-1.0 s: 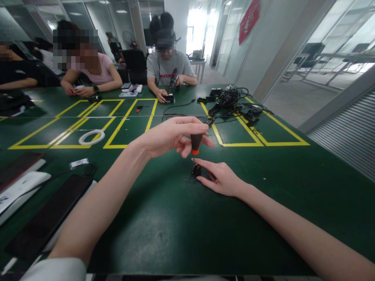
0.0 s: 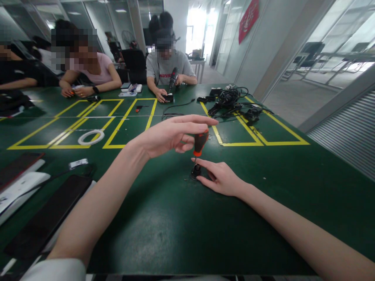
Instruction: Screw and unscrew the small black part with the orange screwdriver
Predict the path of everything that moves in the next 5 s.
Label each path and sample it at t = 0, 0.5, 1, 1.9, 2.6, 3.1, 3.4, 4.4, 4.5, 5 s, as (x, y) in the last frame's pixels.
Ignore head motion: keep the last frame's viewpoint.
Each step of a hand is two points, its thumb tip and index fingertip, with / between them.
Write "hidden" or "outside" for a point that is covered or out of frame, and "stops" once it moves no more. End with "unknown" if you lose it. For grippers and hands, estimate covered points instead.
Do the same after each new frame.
small black part: (196, 170) (197, 170) (196, 170) (196, 170) (196, 170) (196, 173) (199, 177) stops
left hand: (210, 129)/(215, 129) (212, 132)/(210, 129) (208, 127)/(207, 129) (216, 132)/(198, 132) (206, 130)/(217, 117) (200, 143)/(221, 136) (204, 151)/(228, 142) (203, 151)/(232, 136) (203, 149)/(236, 130) (203, 148)/(225, 137)

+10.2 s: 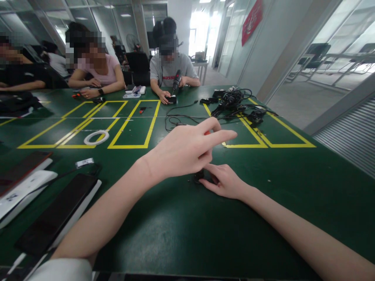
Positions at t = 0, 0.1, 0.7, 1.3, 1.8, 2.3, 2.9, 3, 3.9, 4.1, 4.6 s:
orange and black screwdriver: (204, 148) (202, 155) (206, 158) (211, 152) (210, 151) (218, 152) (220, 149) (221, 151) (219, 155) (220, 157) (224, 155)
left hand: (206, 147)/(230, 138) (208, 149)/(231, 138) (228, 160)/(245, 146) (192, 178)/(199, 176) (202, 184)/(198, 176) (199, 180)/(197, 173) (200, 185)/(192, 174) (200, 185)/(193, 174) (197, 170)/(200, 173) (199, 169)/(199, 174) (200, 170)/(204, 167)
right hand: (201, 178)/(194, 168) (202, 178)/(195, 169) (201, 163)/(208, 168) (198, 164)/(201, 160) (204, 161)/(201, 166) (209, 160)/(207, 168) (211, 160)/(205, 163) (211, 162)/(206, 159) (206, 164)/(210, 170) (209, 165)/(208, 164) (209, 164)/(211, 164)

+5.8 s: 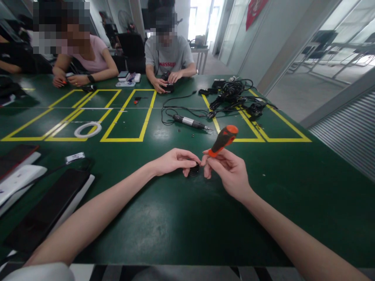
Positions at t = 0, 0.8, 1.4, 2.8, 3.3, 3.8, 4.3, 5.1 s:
orange and black screwdriver: (217, 147) (224, 156) (221, 156) (220, 148) (220, 147) (222, 146) (222, 144) (220, 153)
left hand: (200, 167)/(201, 166) (200, 166)/(202, 166) (198, 167)/(201, 166) (201, 164)/(200, 163) (200, 164)/(199, 164) (200, 162)/(199, 164) (200, 162)/(199, 164) (199, 158)/(199, 163)
right hand: (207, 158)/(204, 155) (204, 161)/(207, 167) (204, 164)/(207, 165) (209, 158)/(205, 158) (209, 157)/(207, 158) (209, 158)/(208, 157) (210, 154)/(206, 156) (204, 160)/(207, 163)

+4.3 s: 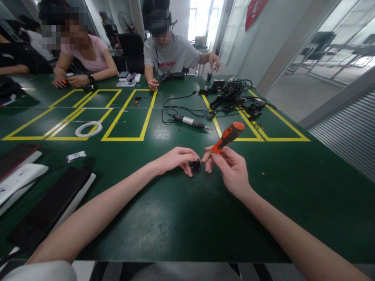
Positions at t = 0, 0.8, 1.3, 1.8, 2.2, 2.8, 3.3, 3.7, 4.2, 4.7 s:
orange and black screwdriver: (222, 143) (220, 151) (225, 150) (224, 149) (222, 144) (225, 148) (224, 147) (223, 146) (227, 143) (221, 147)
left hand: (200, 161)/(199, 163) (199, 156)/(199, 162) (195, 176)/(198, 164) (195, 177)/(199, 164) stops
right hand: (210, 153)/(206, 154) (205, 159)/(207, 161) (205, 157)/(208, 160) (204, 157)/(209, 162) (208, 155)/(207, 152) (205, 157)/(209, 157) (205, 155)/(211, 155) (204, 157)/(205, 152) (209, 153)/(206, 151) (205, 156)/(202, 159)

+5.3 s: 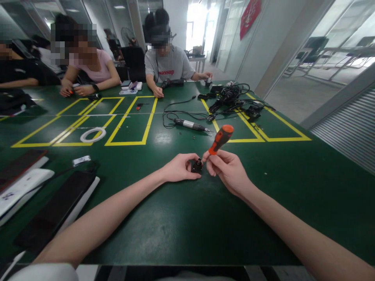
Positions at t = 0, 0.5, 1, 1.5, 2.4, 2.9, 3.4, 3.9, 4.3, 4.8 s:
orange and black screwdriver: (216, 146) (216, 143) (218, 146) (221, 142) (216, 146) (222, 141) (222, 142) (225, 142) (221, 144) (225, 140)
right hand: (208, 154)/(206, 162) (208, 154)/(206, 157) (208, 156)/(206, 162) (210, 154)/(206, 159) (207, 157)/(207, 160) (212, 152)/(208, 156) (209, 153)/(209, 160) (209, 152)/(208, 158) (210, 155)/(210, 156) (215, 151)/(211, 154)

